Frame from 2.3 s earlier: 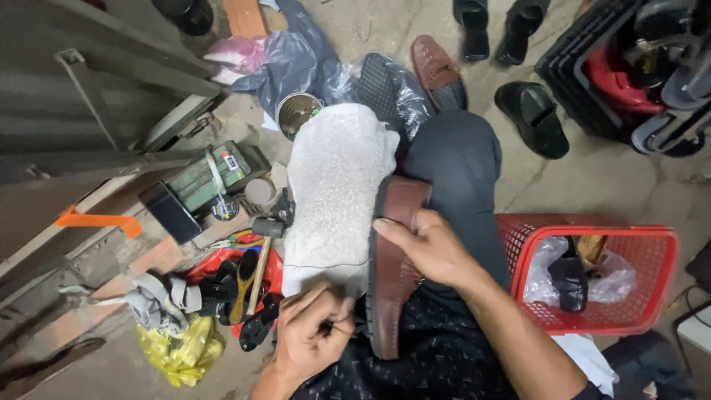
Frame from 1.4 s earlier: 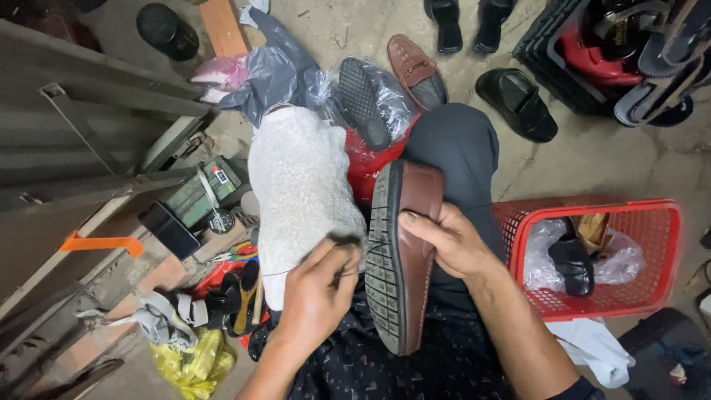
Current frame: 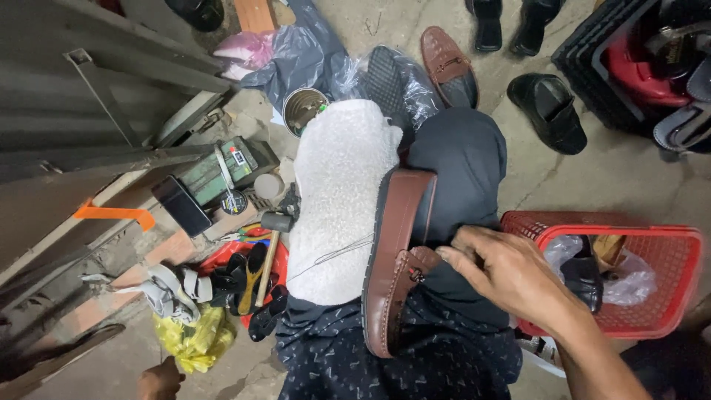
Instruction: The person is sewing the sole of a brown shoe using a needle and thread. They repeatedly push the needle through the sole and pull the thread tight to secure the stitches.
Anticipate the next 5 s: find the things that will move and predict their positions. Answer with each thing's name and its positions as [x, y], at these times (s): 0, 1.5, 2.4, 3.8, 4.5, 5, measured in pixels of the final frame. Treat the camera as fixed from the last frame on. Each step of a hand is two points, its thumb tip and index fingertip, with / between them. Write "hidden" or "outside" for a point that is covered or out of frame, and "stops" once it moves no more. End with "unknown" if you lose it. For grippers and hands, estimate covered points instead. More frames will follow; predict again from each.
brown leather loafer: [397, 261] [404, 259] [401, 246] [411, 233] [402, 232] [401, 226]
sewing awl needle: hidden [353, 278] [361, 278] [375, 258] [358, 246] [366, 245]
black sewing thread: [336, 253] [367, 258] [373, 259] hidden hidden hidden
left hand: [178, 359]/[175, 373] [350, 273]/[369, 249] [365, 257]/[374, 250] [349, 291]/[366, 254] [330, 276]/[358, 246] [333, 279]/[372, 237]
right hand: [447, 255]/[468, 265] [517, 226]/[510, 242] [499, 178]/[492, 191] [413, 239]/[401, 222] [392, 258]/[390, 240] [396, 245]/[389, 241]

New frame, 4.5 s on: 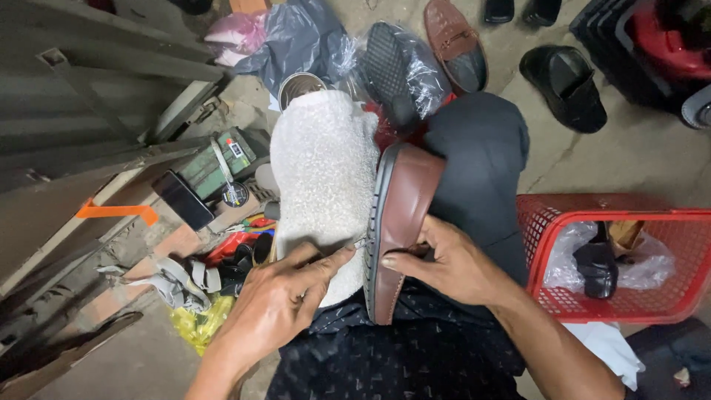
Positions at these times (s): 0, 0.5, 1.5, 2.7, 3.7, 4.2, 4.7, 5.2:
brown leather loafer: [400, 231] [400, 224] [369, 237] [386, 246] [395, 248] [396, 247] [392, 243] [389, 246]
sewing awl needle: [353, 248] [363, 244] [327, 245] [351, 254] [349, 248] [311, 260] [312, 275] [314, 293]
left hand: [325, 280]/[353, 248] [330, 280]/[369, 237] [320, 254]/[326, 245] [349, 256]/[350, 252] [364, 257]/[323, 265] [322, 266]/[305, 277] [337, 241]/[347, 216] [341, 281]/[325, 301]
right hand: [389, 259]/[388, 240] [393, 245]/[387, 240] [584, 179]/[584, 175] [390, 237]/[374, 243] [448, 233]/[376, 220] [473, 213]/[435, 154] [386, 220]/[400, 234] [364, 225]/[401, 244]

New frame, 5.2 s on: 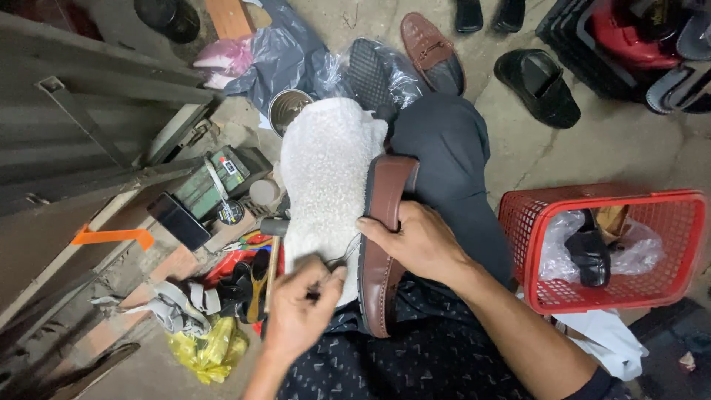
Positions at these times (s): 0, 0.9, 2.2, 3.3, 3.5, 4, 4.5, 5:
brown leather loafer: [384, 242] [418, 252] [412, 251] [389, 244] [389, 244] [389, 244] [387, 236] [392, 220]
sewing awl needle: [314, 293] [310, 263] hidden hidden [193, 293] hidden hidden hidden
black sewing thread: [348, 251] [359, 242] [365, 251] [330, 262] [331, 259] [361, 244] [362, 269] [358, 272]
left hand: [340, 279]/[326, 300] [345, 244]/[330, 255] [369, 259]/[370, 253] [178, 347]/[168, 349] [204, 298]/[194, 288] [331, 256]/[344, 243] [344, 257]/[359, 248] [357, 252]/[366, 238]
right hand: [358, 223]/[395, 239] [400, 233]/[436, 251] [394, 233]/[428, 245] [525, 170]/[547, 174] [441, 220]/[433, 191] [533, 183]/[516, 213] [495, 131]/[494, 150] [482, 156]/[486, 169]

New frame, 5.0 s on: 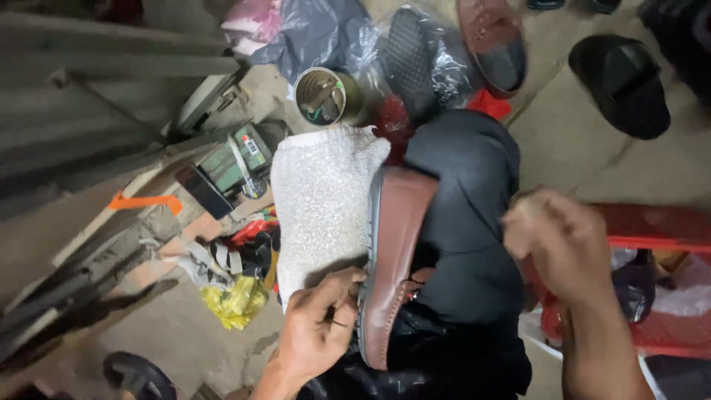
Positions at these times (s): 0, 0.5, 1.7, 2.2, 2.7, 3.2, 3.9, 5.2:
brown leather loafer: [394, 264] [405, 313] [330, 282] [340, 264] [378, 256] [359, 263] [366, 259] [350, 266]
sewing awl needle: hidden hidden [301, 350] [291, 313] [341, 295] [318, 305] hidden [331, 279]
black sewing thread: [361, 289] [300, 355] hidden [339, 262] [339, 262] [339, 262] hidden hidden
left hand: [351, 297]/[364, 279] [362, 390]/[365, 358] [320, 353]/[303, 293] [283, 342]/[284, 304] [316, 330]/[330, 299] [295, 338]/[311, 305] [312, 332]/[335, 292] [317, 311]/[330, 283]
right hand: [511, 207]/[513, 222] [409, 343]/[408, 342] [312, 330]/[306, 314] [333, 298]/[330, 280] [369, 285]/[371, 273] [349, 289]/[354, 276] [357, 286]/[370, 286] [342, 280]/[363, 277]

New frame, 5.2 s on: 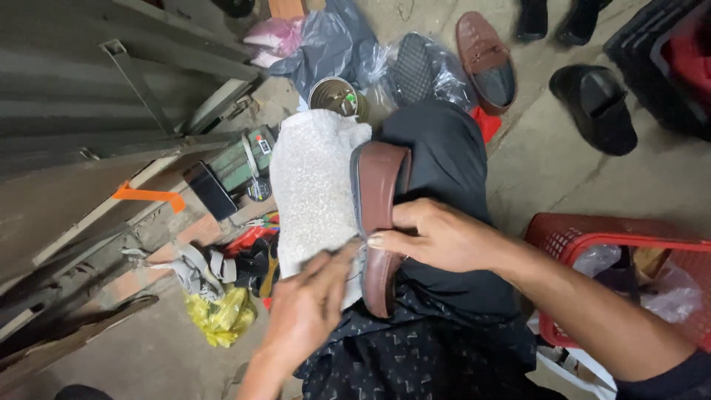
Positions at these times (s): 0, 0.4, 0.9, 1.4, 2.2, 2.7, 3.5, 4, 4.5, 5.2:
brown leather loafer: [380, 227] [350, 244] [359, 245] [367, 249] [378, 253] [369, 255] [371, 252] [375, 249] stops
sewing awl needle: [358, 244] [313, 267] [323, 260] [335, 262] [349, 266] [339, 266] [326, 267] [317, 268] [309, 274] [333, 254]
black sewing thread: hidden [430, 183] [414, 232] [416, 224] [370, 261] [346, 279] [343, 279] [335, 274] [336, 270] [340, 276]
left hand: [342, 277]/[356, 247] [303, 281]/[314, 269] [307, 276]/[319, 265] [311, 284]/[329, 269] [327, 283]/[344, 268] [338, 274]/[335, 280] [345, 269]/[310, 294] [312, 277]/[317, 273] [313, 286]/[303, 281] [342, 263]/[330, 261]
right hand: [374, 237]/[393, 236] [524, 153]/[526, 134] [446, 239]/[432, 241] [456, 212]/[439, 205] [388, 250]/[369, 258] [391, 241]/[383, 228] [384, 233]/[381, 225] [392, 231]/[392, 200] [393, 231]/[361, 199] [391, 229]/[364, 198]

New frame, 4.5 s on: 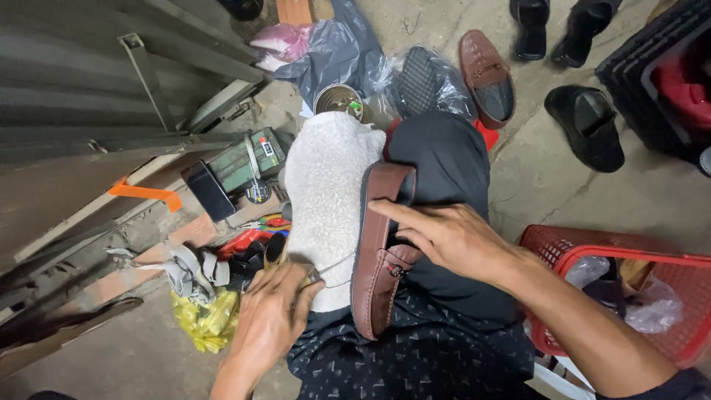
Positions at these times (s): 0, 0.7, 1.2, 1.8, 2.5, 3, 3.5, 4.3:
sewing awl needle: [315, 276] [342, 256] [312, 262] [281, 233] hidden hidden [313, 300] [266, 326]
black sewing thread: [338, 273] [342, 279] [339, 266] [330, 262] [328, 265] [329, 260] [351, 264] [326, 279]
left hand: [320, 287]/[309, 282] [352, 264]/[338, 263] [329, 273]/[292, 276] [277, 243]/[305, 282] [304, 259]/[320, 286] [329, 280]/[314, 249] [347, 290]/[323, 308] [297, 311]/[295, 324]
right hand: [403, 235]/[375, 202] [401, 233]/[376, 201] [396, 229]/[372, 200] [429, 216]/[433, 172] [337, 263]/[337, 252] [342, 251]/[346, 248] [384, 218]/[401, 202] [415, 242]/[429, 215]

